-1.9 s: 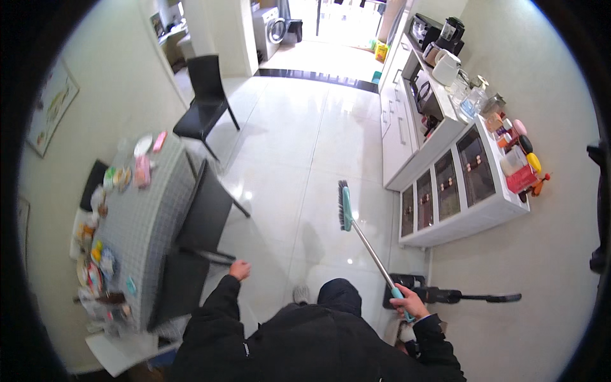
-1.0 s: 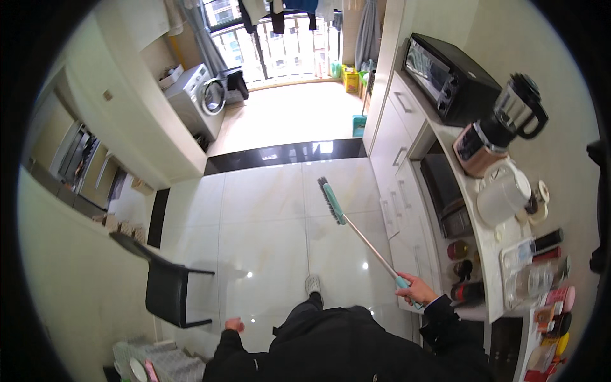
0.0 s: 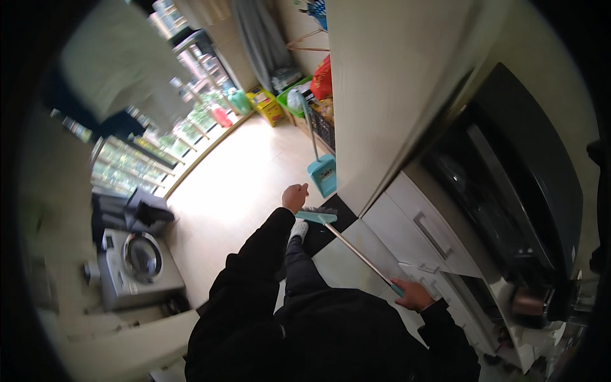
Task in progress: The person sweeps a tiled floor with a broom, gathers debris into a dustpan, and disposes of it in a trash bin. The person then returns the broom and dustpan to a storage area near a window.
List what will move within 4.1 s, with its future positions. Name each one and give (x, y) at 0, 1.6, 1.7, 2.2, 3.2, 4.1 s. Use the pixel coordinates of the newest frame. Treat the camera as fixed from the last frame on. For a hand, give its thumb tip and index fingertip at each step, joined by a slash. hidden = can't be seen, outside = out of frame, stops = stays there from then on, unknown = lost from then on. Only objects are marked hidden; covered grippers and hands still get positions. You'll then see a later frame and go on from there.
teal broom with metal handle: (340, 237) (294, 159) (292, 158) (296, 170) (291, 192) outside
teal long-handled dustpan: (322, 169) (283, 170) (284, 169) (288, 173) (277, 183) (372, 288)
left hand: (306, 186)/(306, 190) (254, 129)/(254, 129) (256, 127)/(255, 127) (257, 127)/(256, 128) (241, 144)/(241, 141) (381, 300)/(385, 291)
right hand: (397, 302)/(393, 279) (279, 185)/(287, 183) (276, 188)/(286, 187) (274, 198)/(285, 199) (264, 226)/(270, 220) outside

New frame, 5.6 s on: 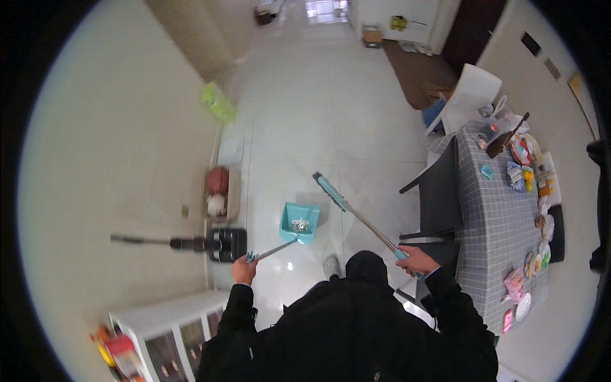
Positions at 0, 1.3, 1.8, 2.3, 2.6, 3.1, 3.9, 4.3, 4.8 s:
teal broom with metal handle: (355, 213) (339, 21) (323, 1) outside outside outside (276, 5) (278, 2) (277, 7)
teal long-handled dustpan: (297, 231) (301, 31) (296, 12) (286, 2) outside (270, 1) stops
left hand: (256, 259)/(249, 261) (279, 33)/(275, 35) (282, 15)/(279, 17) (275, 3)/(272, 5) (273, 1)/(270, 2) stops
right hand: (397, 265)/(397, 251) (356, 25)/(357, 28) (337, 2)/(338, 3) outside outside outside outside/(289, 1) outside (291, 1)/(288, 3)

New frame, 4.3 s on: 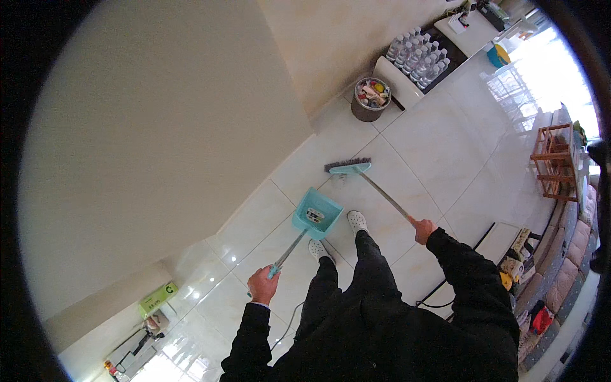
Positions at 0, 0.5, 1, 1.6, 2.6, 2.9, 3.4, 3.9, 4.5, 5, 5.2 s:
teal broom with metal handle: (369, 180) (352, 184) (368, 194) (315, 210) (351, 209) (367, 206) (386, 195) (380, 201) (373, 211) (350, 233) (366, 221)
teal long-handled dustpan: (311, 223) (290, 236) (294, 242) (299, 248) (300, 240) (308, 234) (322, 221) (326, 214) (318, 220) (312, 226) (312, 228)
left hand: (278, 273)/(272, 268) (258, 288)/(253, 283) (258, 289)/(253, 286) (256, 292)/(249, 289) (258, 283)/(252, 280) (273, 273)/(267, 267) (305, 242)/(298, 237) (321, 227)/(314, 225) (313, 233)/(307, 231) (310, 239)/(303, 236) (302, 249)/(295, 247)
right hand: (418, 233)/(411, 215) (392, 218)/(387, 205) (427, 246)/(419, 227) (347, 236)/(350, 238) (386, 234)/(384, 230) (405, 233)/(402, 225) (433, 236)/(429, 225) (390, 247)/(394, 239) (403, 257)/(400, 243) (388, 274)/(382, 258) (405, 265)/(401, 251)

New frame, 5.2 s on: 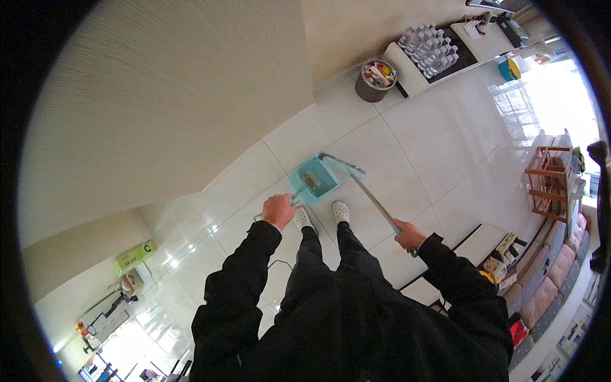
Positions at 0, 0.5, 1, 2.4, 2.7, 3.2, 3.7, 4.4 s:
teal broom with metal handle: (363, 187) (337, 211) (339, 197) (324, 230) (382, 214) (399, 190) (390, 167) (384, 160)
teal long-handled dustpan: (308, 185) (299, 198) (267, 220) (262, 234) (306, 207) (410, 90) (405, 52) (400, 48)
left hand: (295, 205)/(287, 202) (293, 214)/(286, 211) (261, 234)/(256, 233) (236, 250)/(230, 248) (239, 227)/(230, 227) (289, 139)/(288, 150) (304, 113)/(306, 121) (302, 125)/(305, 132)
right hand: (398, 237)/(394, 223) (364, 252)/(362, 241) (351, 246)/(350, 240) (361, 293)/(364, 273) (395, 266)/(395, 258) (411, 219)/(408, 223) (410, 209)/(410, 205) (408, 205)/(408, 201)

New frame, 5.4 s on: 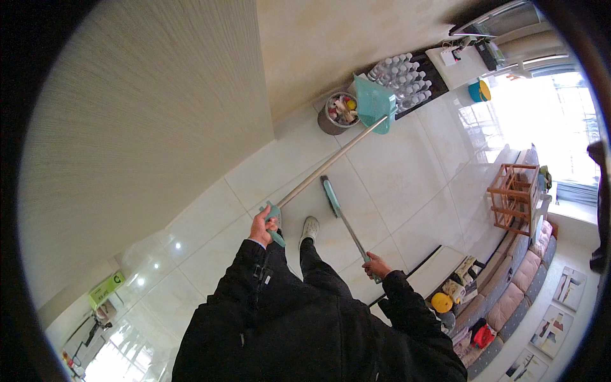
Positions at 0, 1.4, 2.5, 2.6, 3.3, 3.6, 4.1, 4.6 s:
teal broom with metal handle: (343, 217) (403, 193) (333, 178) (331, 178) (253, 290) (253, 272) (248, 303) (278, 262)
teal long-handled dustpan: (372, 114) (349, 152) (253, 292) (253, 292) (238, 311) (235, 318) (235, 328) (247, 343)
left hand: (268, 204)/(271, 210) (231, 294)/(234, 296) (242, 348)/(237, 347) (241, 348)/(236, 346) (233, 330)/(229, 330) (236, 343)/(233, 343) (241, 347)/(239, 348) (247, 351)/(244, 352)
right hand: (363, 266)/(366, 253) (411, 227)/(412, 217) (354, 213)/(351, 202) (349, 213)/(347, 203) (287, 316)/(288, 302) (297, 299)/(294, 278) (290, 315)/(287, 308) (304, 277)/(305, 276)

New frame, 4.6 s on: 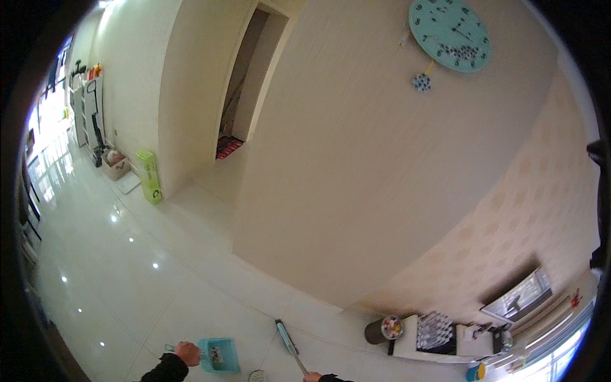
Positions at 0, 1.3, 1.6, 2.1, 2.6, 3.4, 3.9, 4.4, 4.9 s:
teal broom with metal handle: (295, 356) (209, 343) (199, 312) (167, 236) (161, 268) (196, 292) (198, 304) (216, 325) outside
teal long-handled dustpan: (214, 356) (172, 346) (145, 330) (132, 289) (134, 269) (139, 277) (151, 284) (192, 304) (251, 340)
left hand: (201, 358)/(195, 356) (172, 359)/(170, 359) (135, 347)/(132, 349) (114, 319)/(111, 322) (116, 291)/(113, 295) (115, 287)/(112, 286) (119, 286)/(116, 283) (156, 293)/(154, 289) (210, 318)/(212, 315)
right hand: outside outside/(249, 377) (224, 356)/(227, 342) (183, 260)/(185, 253) (194, 292)/(189, 280) (196, 333)/(200, 331) (205, 352)/(212, 346) (212, 371)/(214, 370) outside

